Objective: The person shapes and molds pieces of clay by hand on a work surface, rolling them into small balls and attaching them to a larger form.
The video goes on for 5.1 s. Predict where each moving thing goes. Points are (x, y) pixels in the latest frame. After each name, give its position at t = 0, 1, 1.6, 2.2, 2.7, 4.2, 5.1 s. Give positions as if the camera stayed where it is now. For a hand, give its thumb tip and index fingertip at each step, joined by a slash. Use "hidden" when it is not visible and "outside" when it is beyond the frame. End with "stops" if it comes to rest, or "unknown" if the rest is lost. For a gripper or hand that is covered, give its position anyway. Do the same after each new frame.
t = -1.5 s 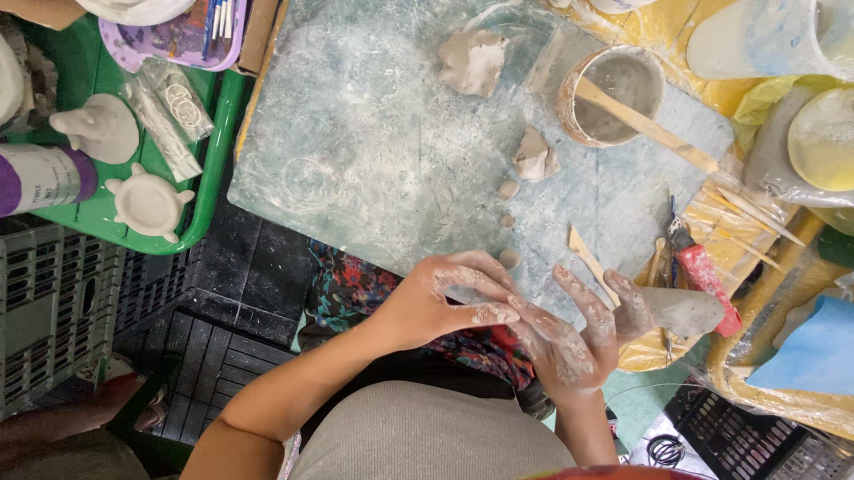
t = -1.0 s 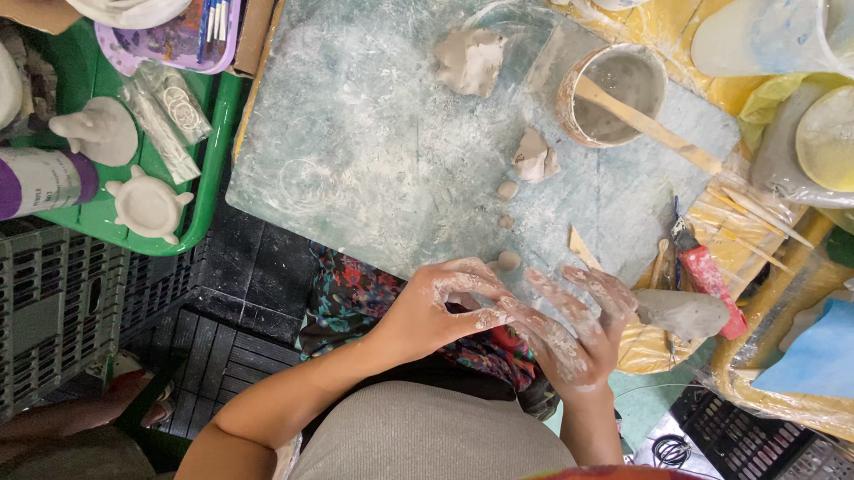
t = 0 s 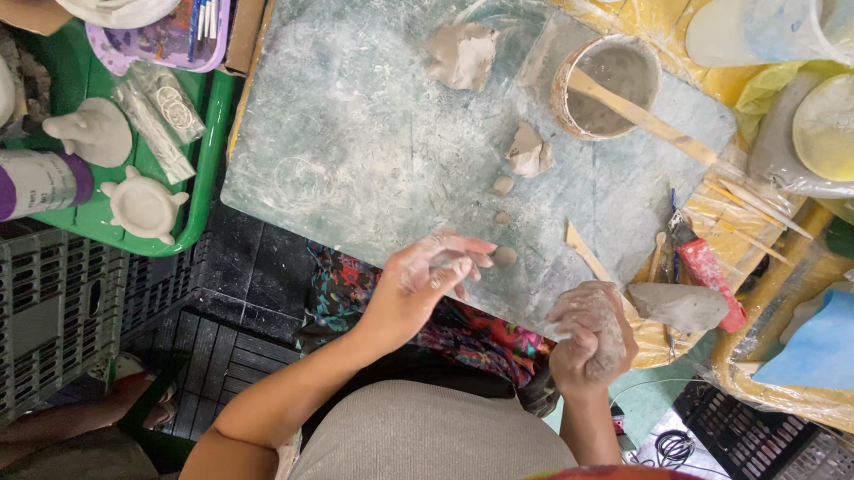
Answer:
left hand: (467, 269)/(487, 255) (459, 249)/(475, 242) (461, 250)/(476, 243) (463, 254)/(480, 245) (476, 265)/(495, 256) (509, 325)/(510, 299) (494, 304)/(508, 297)
right hand: (582, 327)/(564, 320) (532, 302)/(542, 305) (520, 295)/(539, 290) (514, 301)/(540, 294) (501, 320)/(530, 299) (503, 321)/(521, 300) (515, 314)/(527, 297)

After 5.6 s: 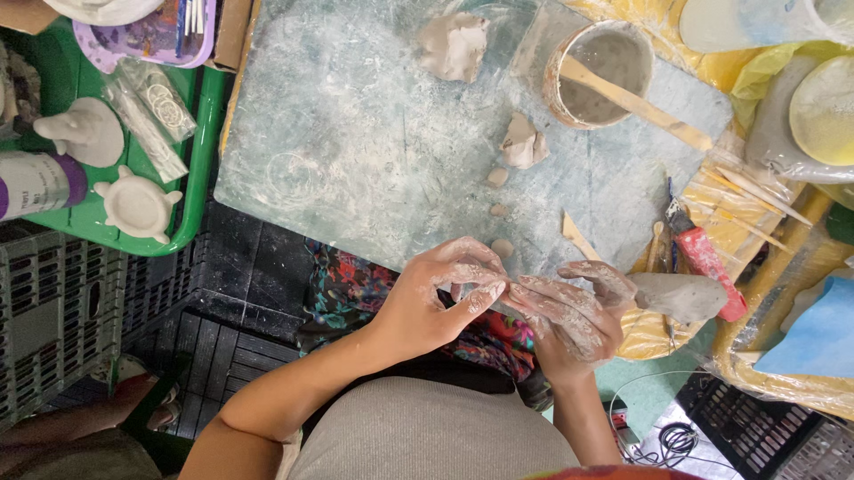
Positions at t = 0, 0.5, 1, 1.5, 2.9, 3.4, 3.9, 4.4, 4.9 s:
small clay piece: (507, 288) (509, 293) (513, 303) (521, 308) hidden hidden (395, 210) hidden hidden
left hand: (492, 295)/(504, 284) (508, 318)/(510, 282) (500, 317)/(507, 293) (503, 317)/(513, 299) (315, 228)/(278, 171) (314, 223)/(273, 160) (312, 224)/(278, 160) (322, 221)/(286, 158) (412, 259)/(399, 195)
right hand: (514, 302)/(523, 285) (507, 299)/(513, 286) (502, 311)/(520, 297) (507, 303)/(544, 297) (407, 262)/(405, 210) (376, 288)/(388, 220) (370, 295)/(374, 228) (368, 282)/(377, 211) (485, 284)/(511, 204)

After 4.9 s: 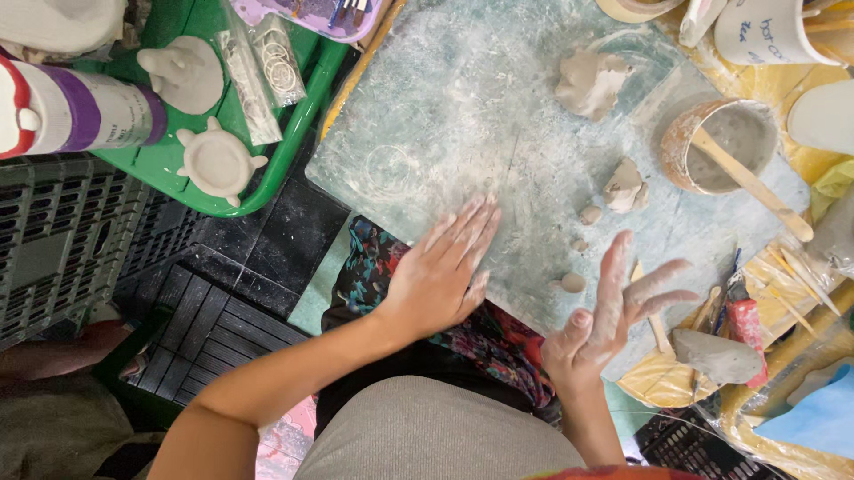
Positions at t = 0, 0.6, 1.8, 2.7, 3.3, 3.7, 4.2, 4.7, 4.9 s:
left hand: (486, 275)/(493, 212) (488, 281)/(492, 218) (519, 279)/(498, 203) (523, 289)/(496, 211) (518, 323)/(489, 238) (522, 338)/(494, 248) (524, 340)/(500, 248) (516, 336)/(511, 242) (493, 285)/(480, 202)
right hand: (584, 317)/(614, 245) (620, 322)/(664, 274) (635, 315)/(690, 273) (643, 318)/(697, 270) (652, 323)/(712, 281) stops

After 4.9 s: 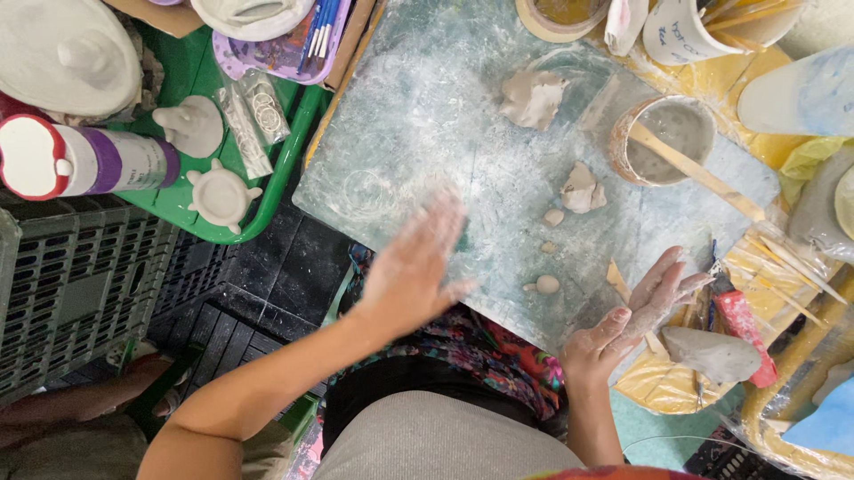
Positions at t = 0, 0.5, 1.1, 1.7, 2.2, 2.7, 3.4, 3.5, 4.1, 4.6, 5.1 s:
small clay piece: hidden hidden hidden (434, 212) (509, 285) (518, 297) (516, 306) (516, 306) (513, 304) (453, 220) hidden
left hand: (476, 284)/(458, 208) (480, 299)/(466, 221) (467, 286)/(468, 225) (435, 222)/(431, 200) (493, 295)/(501, 267) (496, 305)/(502, 262) (497, 313)/(472, 265) (498, 313)/(472, 269) (500, 313)/(474, 239) (453, 235)/(449, 198) (440, 280)/(440, 219)

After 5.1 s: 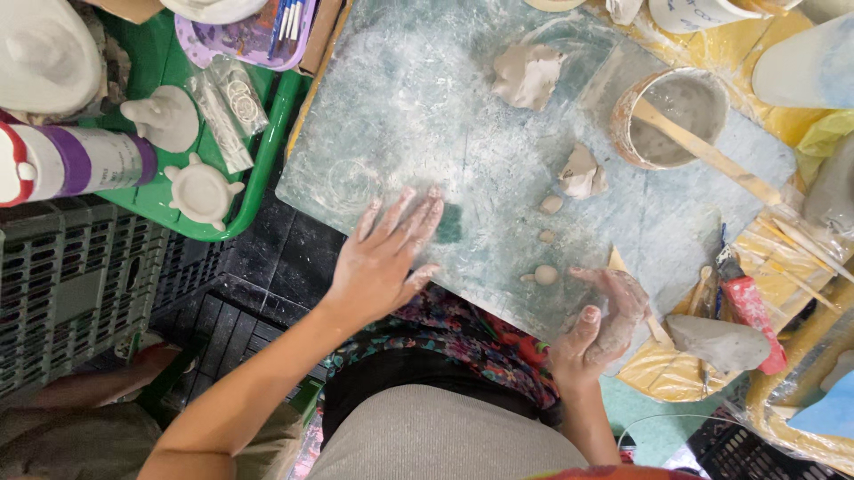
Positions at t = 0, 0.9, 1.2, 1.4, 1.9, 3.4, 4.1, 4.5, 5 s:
small clay piece: hidden hidden hidden hidden hidden (458, 220) (456, 219) (460, 217) (540, 238)
short wooden sculpting tool: (642, 299) (642, 299) (642, 299) (642, 299) (642, 299) (638, 295) (483, 242) (495, 234) (617, 273)
left hand: (436, 270)/(434, 207) (450, 268)/(450, 206) (448, 271)/(459, 213) (453, 283)/(464, 222) (438, 263)/(447, 205) (449, 236)/(445, 216) (447, 227)/(437, 228) (445, 226)/(440, 221) (521, 249)/(521, 232)
right hand: (590, 307)/(601, 275) (596, 306)/(609, 266) (596, 302)/(606, 263) (599, 300)/(609, 260) (598, 305)/(602, 265) (632, 298)/(643, 299) (502, 263)/(502, 247) (513, 262)/(515, 247) (622, 294)/(628, 285)

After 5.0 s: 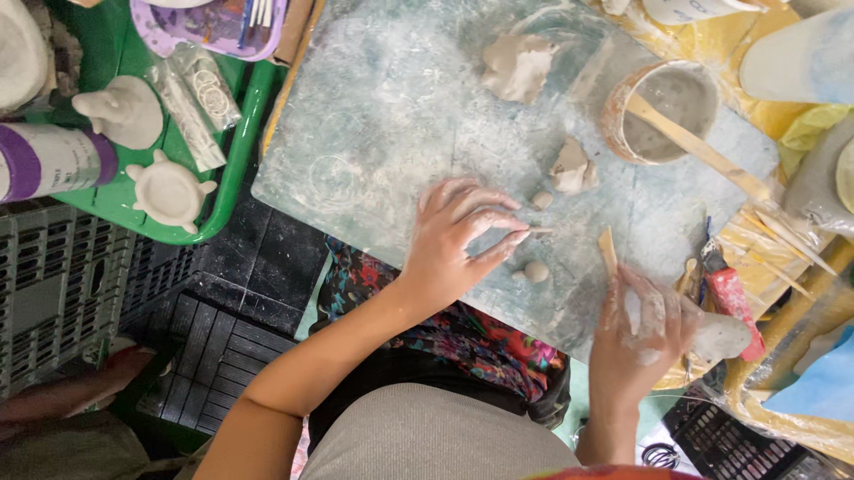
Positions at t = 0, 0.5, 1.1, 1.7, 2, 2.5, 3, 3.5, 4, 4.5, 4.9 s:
small clay piece: (536, 231) (550, 231) (543, 232) (537, 234) (544, 241) (549, 258) (548, 243) (537, 233) (521, 204) (543, 212) hidden
left hand: (517, 242)/(517, 225) (530, 243)/(529, 222) (526, 244)/(534, 226) (514, 247)/(521, 225) (523, 250)/(531, 229) (519, 272)/(534, 246) (533, 272)/(546, 236) (515, 248)/(527, 227) (511, 229)/(519, 197) (526, 235)/(528, 206) (464, 232)/(464, 211)
right hand: (614, 285)/(621, 275) (569, 248)/(582, 227) (550, 245)/(554, 228) (532, 262)/(546, 225) (540, 268)/(562, 252) (542, 269)/(558, 256) (555, 255)/(567, 246) (557, 264)/(567, 234) (546, 227)/(550, 193) (533, 238)/(558, 208) (476, 254)/(487, 224)

